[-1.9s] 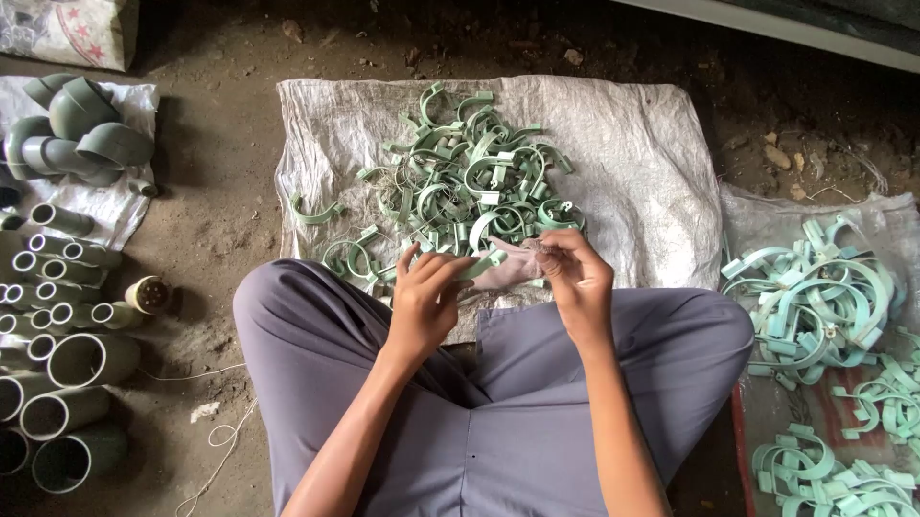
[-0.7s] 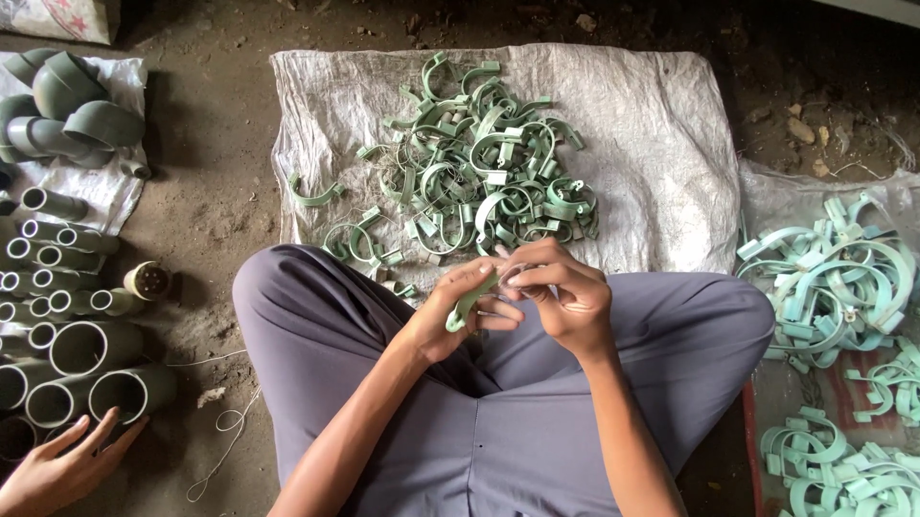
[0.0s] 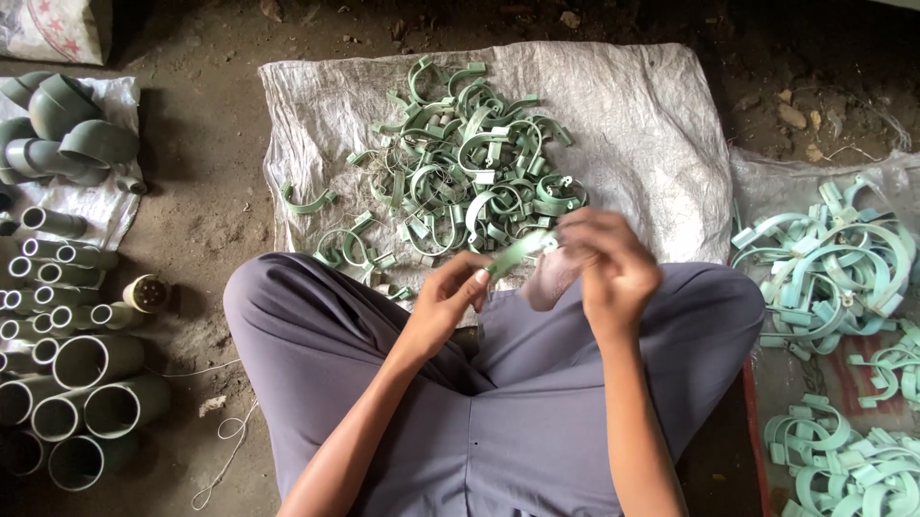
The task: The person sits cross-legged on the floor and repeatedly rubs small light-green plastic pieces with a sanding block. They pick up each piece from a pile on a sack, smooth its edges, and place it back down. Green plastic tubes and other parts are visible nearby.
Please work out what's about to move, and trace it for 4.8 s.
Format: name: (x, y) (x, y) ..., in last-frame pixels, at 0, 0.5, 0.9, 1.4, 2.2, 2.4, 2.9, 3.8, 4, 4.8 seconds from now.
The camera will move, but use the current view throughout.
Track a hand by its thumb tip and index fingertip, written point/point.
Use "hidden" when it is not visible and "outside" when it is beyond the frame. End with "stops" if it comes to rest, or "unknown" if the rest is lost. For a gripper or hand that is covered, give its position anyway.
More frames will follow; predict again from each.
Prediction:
pinkish-grey rubbing cloth: (551, 276) (500, 308) (474, 270) (502, 265) (532, 299) (525, 273) (507, 264) (493, 325) (481, 324) (531, 305)
light-green curved plastic clamp: (517, 254) (494, 228) (481, 224) (493, 231) (495, 231) (490, 240) (496, 233) (504, 226) (487, 231) (465, 260)
left hand: (486, 271)/(498, 267) (470, 259)/(485, 250) (466, 259)/(475, 250) (476, 261)/(483, 255) (478, 262)/(485, 255) (476, 266)/(484, 258) (476, 269)/(483, 263) (489, 279)/(472, 239) (465, 267)/(465, 244) (456, 265)/(442, 266)
right hand: (577, 228)/(563, 234) (487, 254)/(473, 248) (473, 259)/(457, 252) (488, 255)/(472, 256) (490, 248)/(480, 243) (506, 243)/(504, 227) (486, 246)/(478, 250) (489, 248)/(484, 247) (471, 260)/(466, 260) (462, 306)/(471, 309)

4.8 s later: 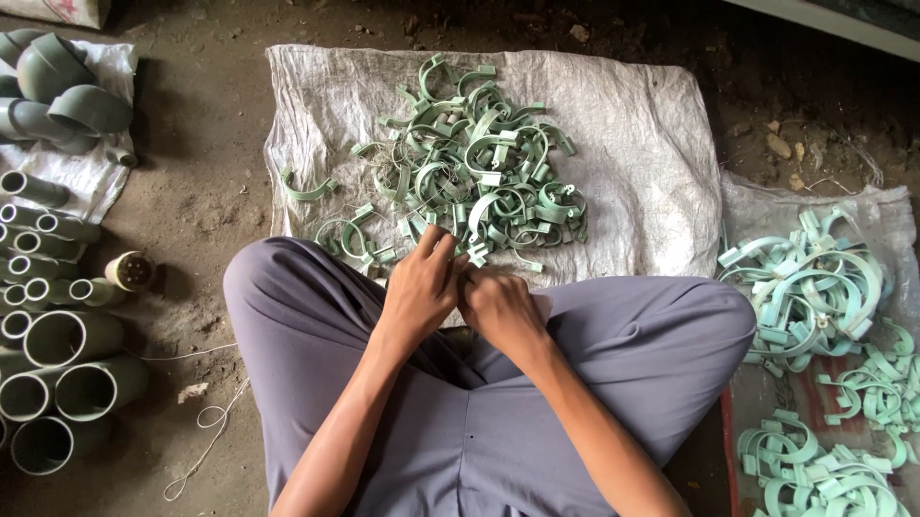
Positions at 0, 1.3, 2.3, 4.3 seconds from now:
pinkish-grey rubbing cloth: (535, 304) (490, 294) (538, 281) hidden
light-green curved plastic clamp: (476, 256) (479, 259) (483, 229) hidden
left hand: (469, 259)/(455, 259) (452, 238)/(473, 248) (466, 238)/(482, 251) unknown
right hand: (466, 301)/(475, 305) (497, 240)/(486, 241) (539, 230)/(520, 226) (860, 410)/(841, 413)

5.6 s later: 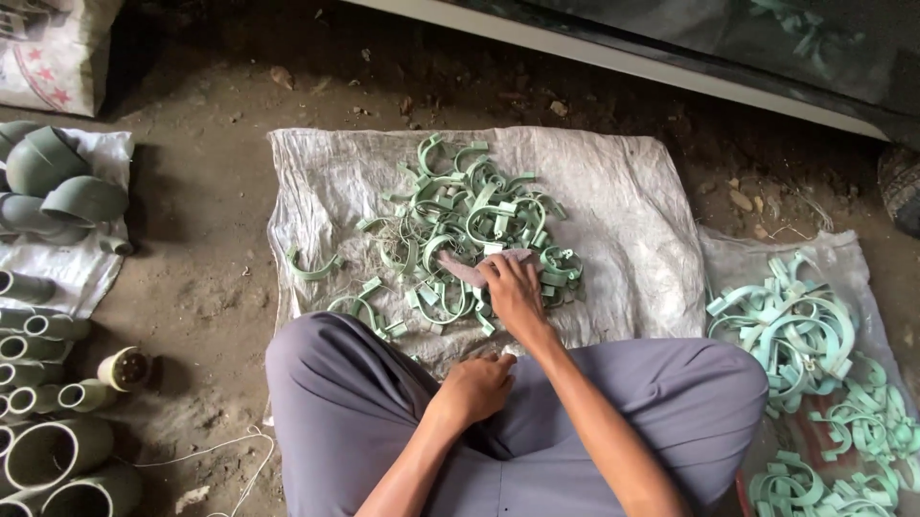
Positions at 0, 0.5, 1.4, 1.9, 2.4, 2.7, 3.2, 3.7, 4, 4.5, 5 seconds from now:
pinkish-grey rubbing cloth: (482, 266) (550, 293) (564, 334) (551, 357) (582, 351) (579, 348) (580, 348) (564, 350) (542, 354) (558, 344) (550, 351)
light-green curved plastic clamp: (489, 290) (564, 281) (590, 324) (538, 341) (550, 332) (558, 329) (563, 335) (524, 330) (499, 321) (517, 344) (503, 347)
left hand: (509, 377)/(506, 362) (502, 365)/(500, 349) (562, 396)/(548, 359) (503, 343)/(502, 349) (494, 329)/(495, 345) (513, 331)/(506, 327) (532, 350)/(540, 345) (519, 334)/(531, 316) (519, 338)/(525, 326) (534, 368)/(525, 373) (510, 370)/(502, 381)
right hand: (495, 281)/(482, 270) (567, 288)/(562, 280) (577, 332)/(572, 337) (589, 336)/(590, 345) (594, 338)/(591, 323) (587, 328)/(587, 313) (586, 331)/(574, 313) (555, 357)/(567, 347) (537, 366)/(542, 355) (555, 342)/(547, 332) (537, 351)/(534, 366)

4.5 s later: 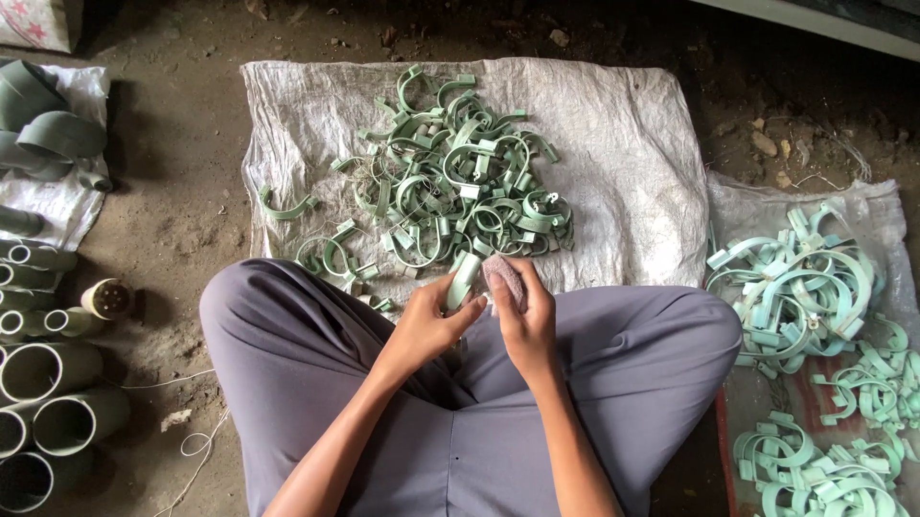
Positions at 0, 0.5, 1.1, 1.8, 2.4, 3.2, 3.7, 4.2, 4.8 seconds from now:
pinkish-grey rubbing cloth: (502, 280) (494, 287) (496, 294) (469, 293) (461, 296) (498, 267) (520, 297) (518, 322) (541, 287)
light-green curved plastic clamp: (463, 280) (457, 286) (442, 271) (419, 264) (416, 260) (456, 276) (400, 329) (451, 325) (496, 299)
left hand: (480, 306)/(471, 311) (464, 310)/(454, 320) (450, 310)/(455, 296) (438, 298)/(443, 297) (441, 303)/(447, 302) (460, 309)/(453, 313) (413, 358)/(385, 361) (420, 316)/(414, 291) (495, 319)/(498, 287)
right hand: (497, 277)/(493, 268) (479, 286)/(476, 302) (493, 294)/(489, 307) (481, 299)/(459, 287) (474, 304)/(450, 291) (502, 285)/(489, 271) (510, 314)/(531, 275) (514, 320)/(515, 295) (533, 283)/(535, 273)

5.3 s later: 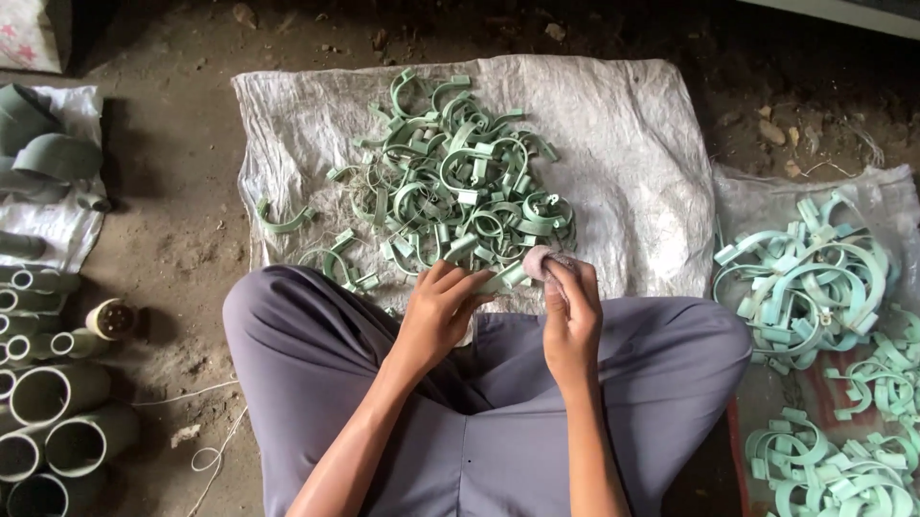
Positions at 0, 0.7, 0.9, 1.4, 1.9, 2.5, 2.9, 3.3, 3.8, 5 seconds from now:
pinkish-grey rubbing cloth: (540, 263) (509, 287) (532, 281) (527, 284) (537, 273) (508, 289) (522, 276) (503, 286) (519, 290) (597, 289)
light-green curved plastic clamp: (503, 279) (481, 295) (500, 297) (486, 292) (487, 291) (467, 287) (468, 279) (466, 289) (460, 325) (529, 298)
left hand: (493, 296)/(493, 276) (486, 305)/(489, 295) (491, 309)/(491, 296) (484, 303)/(486, 283) (471, 297)/(480, 285) (467, 296)/(470, 280) (464, 291)/(464, 274) (470, 298)/(474, 278) (454, 281)/(486, 303) (495, 306)/(498, 321)
right hand: (557, 278)/(546, 259) (528, 299)/(506, 298) (543, 294)/(523, 291) (538, 297)/(524, 297) (548, 292)/(530, 287) (530, 301)/(510, 299) (527, 298)/(510, 287) (520, 299)/(502, 297) (515, 306)/(509, 285) (557, 297)/(575, 280)

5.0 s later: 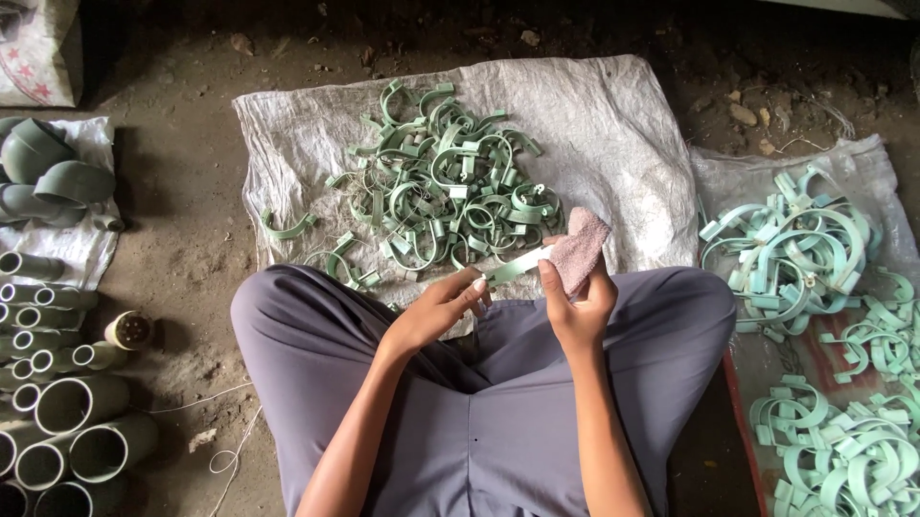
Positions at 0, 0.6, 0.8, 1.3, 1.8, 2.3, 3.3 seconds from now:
pinkish-grey rubbing cloth: (578, 251) (556, 254) (519, 261) (502, 259) (493, 275) (491, 284) (509, 295)
light-green curved plastic clamp: (517, 267) (487, 229) (488, 231) (510, 235) (509, 231) (509, 243) (519, 246)
left hand: (486, 277)/(492, 294) (462, 255)/(474, 268) (469, 261)/(479, 265) (482, 274)/(492, 265) (483, 270)/(489, 261) (489, 274)/(494, 275) (486, 277)/(496, 283)
right hand: (543, 263)/(558, 245) (561, 255)/(559, 252) (524, 270)/(535, 266) (514, 266)/(511, 233) (486, 276)/(479, 251) (493, 275)/(484, 256) (502, 278)/(491, 255)

